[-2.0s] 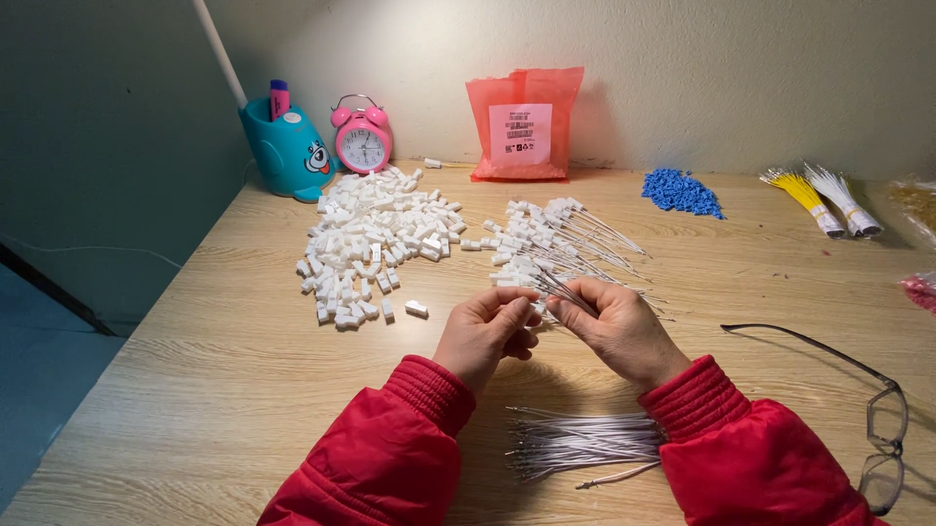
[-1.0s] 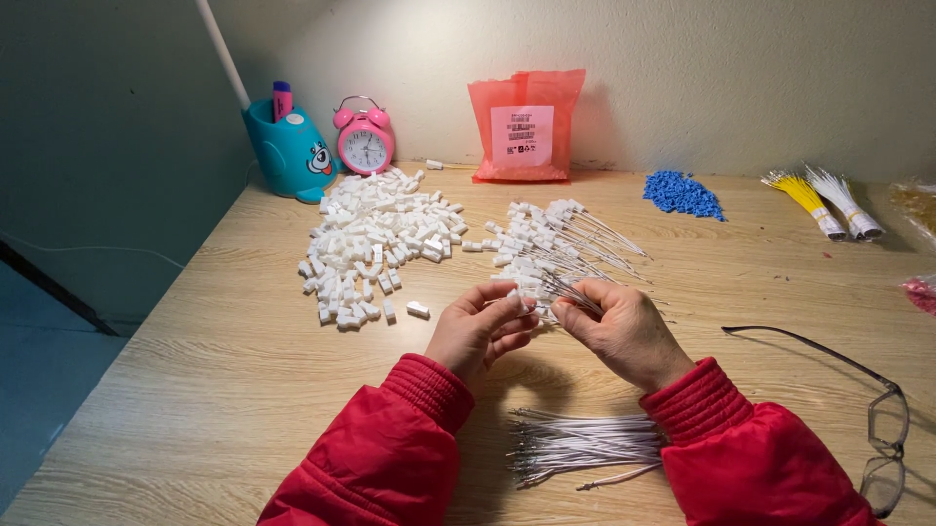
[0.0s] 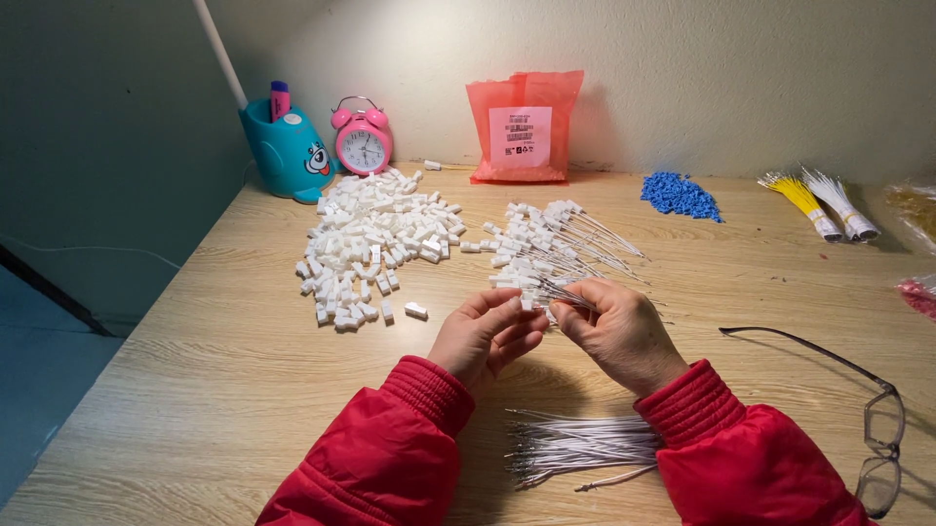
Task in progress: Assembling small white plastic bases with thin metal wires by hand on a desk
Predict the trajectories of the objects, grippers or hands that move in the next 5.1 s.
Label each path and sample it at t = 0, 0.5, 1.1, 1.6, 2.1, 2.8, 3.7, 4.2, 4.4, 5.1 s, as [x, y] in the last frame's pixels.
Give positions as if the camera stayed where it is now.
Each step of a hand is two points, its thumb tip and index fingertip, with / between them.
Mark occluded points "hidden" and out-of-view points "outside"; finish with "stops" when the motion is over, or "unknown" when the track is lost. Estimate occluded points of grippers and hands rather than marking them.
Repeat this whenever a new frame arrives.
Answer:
small bunch of thin white wires: [569, 295] [563, 298] [555, 297] [583, 272] [545, 297] [576, 295] stops
small white plastic base: [415, 310] [415, 310] [415, 310] hidden hidden [507, 301] [522, 310] [521, 307] [522, 308] [512, 307]
left hand: [522, 302]/[520, 296] [521, 302]/[521, 297] [514, 299]/[511, 282] [422, 303]/[418, 311] [535, 309]/[537, 301] [520, 313]/[519, 283] [521, 318]/[525, 296] [517, 314]/[520, 299] [515, 313]/[520, 295] [502, 293]/[517, 296]
right hand: [559, 310]/[556, 309] [554, 312]/[552, 314] [552, 306]/[547, 308] [575, 285]/[563, 288] [544, 307]/[549, 331] [557, 308]/[554, 311] [561, 311]/[562, 311] stops

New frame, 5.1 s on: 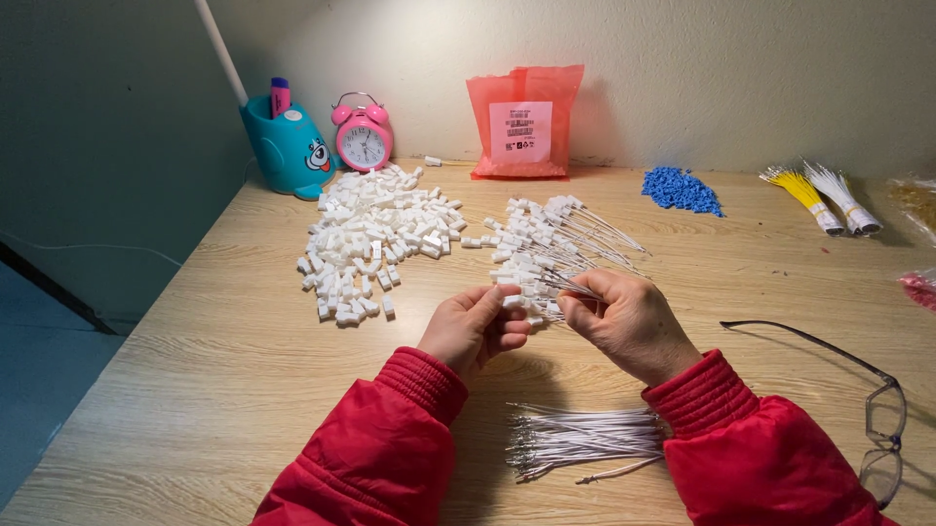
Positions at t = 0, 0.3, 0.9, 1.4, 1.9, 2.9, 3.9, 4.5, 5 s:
small bunch of thin white wires: [576, 288] [575, 289] [559, 296] [556, 301] [565, 289] [538, 300] [563, 295] [575, 291] [572, 292]
small white plastic base: [388, 307] [388, 307] [388, 307] [388, 307] hidden hidden [521, 301] stops
left hand: [503, 288]/[518, 291] [502, 287]/[518, 297] [513, 286]/[525, 303] [514, 287]/[528, 306] [415, 299]/[390, 284] [528, 304]/[527, 301] [527, 302]/[531, 307] [519, 307]/[525, 285] [526, 316]/[531, 291]
right hand: [566, 300]/[567, 301] [562, 301]/[561, 302] [551, 306]/[549, 304] [547, 312]/[543, 309] [571, 293]/[562, 292] [548, 315]/[547, 337] [547, 309]/[546, 310] [561, 306]/[558, 304] [560, 307]/[557, 308]

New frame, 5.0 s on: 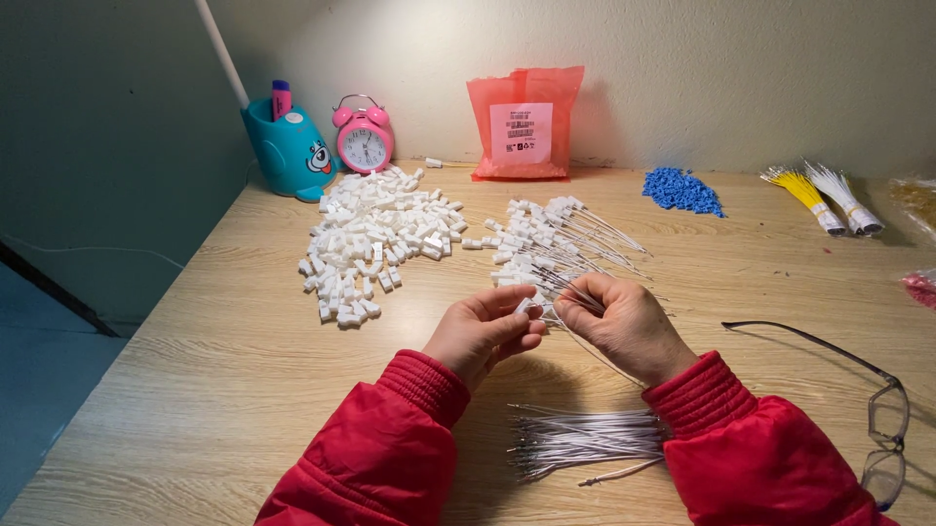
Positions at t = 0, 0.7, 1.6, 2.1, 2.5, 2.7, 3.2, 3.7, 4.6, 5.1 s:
small bunch of thin white wires: [573, 292] [572, 294] [555, 299] [570, 273] [551, 326] [553, 315] [550, 270] [559, 299] stops
pile of wires with white bases attached: [554, 248] [554, 248] [554, 248] [554, 248] [554, 248] [550, 257] [536, 228] [545, 230] stops
left hand: [527, 317]/[532, 291] [515, 303]/[529, 296] [525, 303]/[530, 300] [433, 296]/[411, 274] [441, 301]/[427, 295] [419, 299]/[409, 296] [411, 294]/[418, 301] [432, 292]/[428, 295] [524, 323]/[520, 301] [524, 329]/[522, 306]
right hand: [561, 307]/[559, 308] [565, 313]/[560, 311] [551, 319]/[539, 313] [580, 282]/[567, 277] [555, 336]/[548, 351] [550, 328]/[541, 341] [547, 282]/[539, 284] [563, 311]/[558, 318] [559, 311]/[552, 305] [560, 318]/[554, 311]

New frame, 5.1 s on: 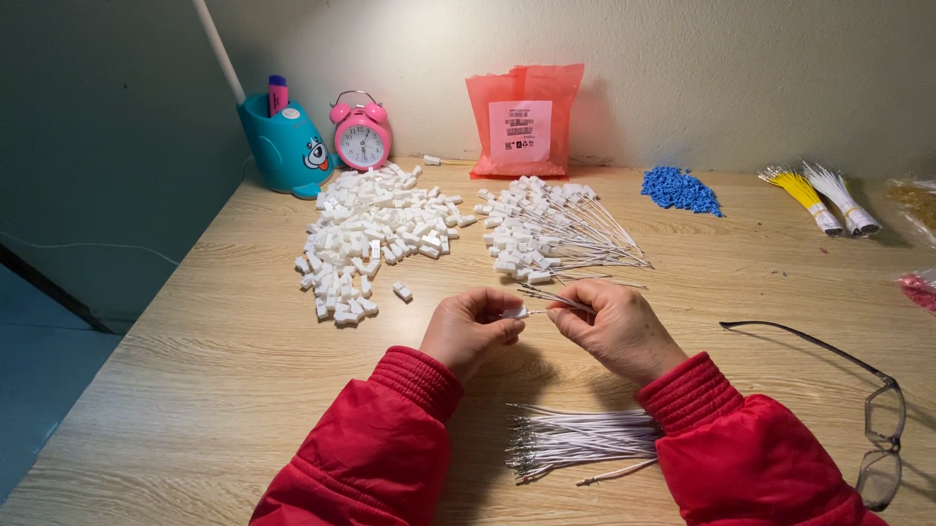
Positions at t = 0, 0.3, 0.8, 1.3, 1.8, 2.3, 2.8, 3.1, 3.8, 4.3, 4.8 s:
small bunch of thin white wires: [559, 298] [554, 300] [550, 304] [545, 308] [542, 308] [561, 277] [548, 283] [536, 296] [568, 285] stops
small white plastic base: [515, 313] [513, 312] [517, 314] [525, 317] [525, 316] [530, 299] stops
small white plastic base: [402, 291] [402, 291] [402, 291] [402, 291] [402, 291] hidden hidden hidden [509, 302] stops
left hand: [522, 328]/[519, 305] [524, 325]/[517, 304] [523, 329]/[518, 309] [531, 331]/[528, 313] [531, 329]/[528, 313] [412, 289]/[417, 289] [490, 305]/[487, 293] [515, 302]/[511, 290] stops
right hand: [558, 317]/[552, 311] [557, 318]/[549, 312] [554, 321]/[550, 318] [548, 320]/[541, 318] [543, 321]/[537, 318] [569, 283]/[556, 274] [550, 292]/[538, 298] [544, 305]/[538, 317] [556, 303]/[551, 301] stops

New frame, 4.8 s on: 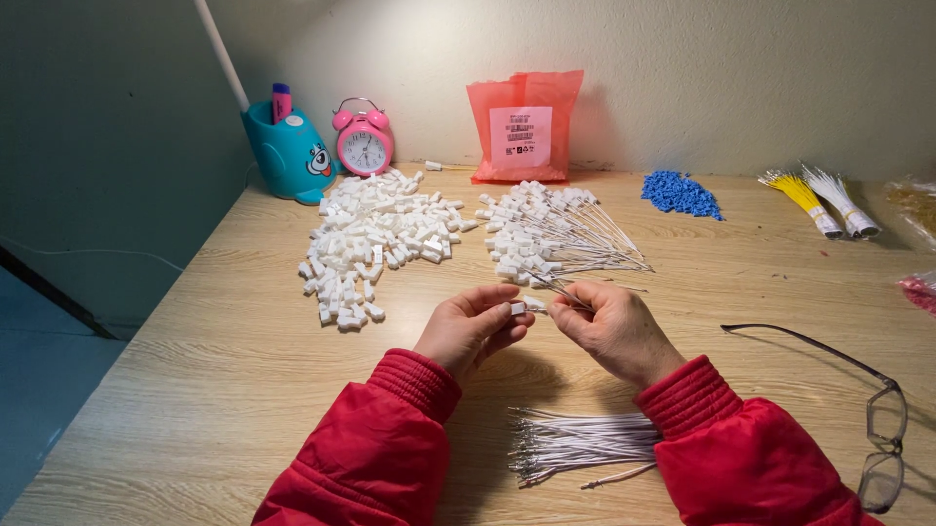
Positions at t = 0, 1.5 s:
small bunch of thin white wires: [565, 292] [547, 300]

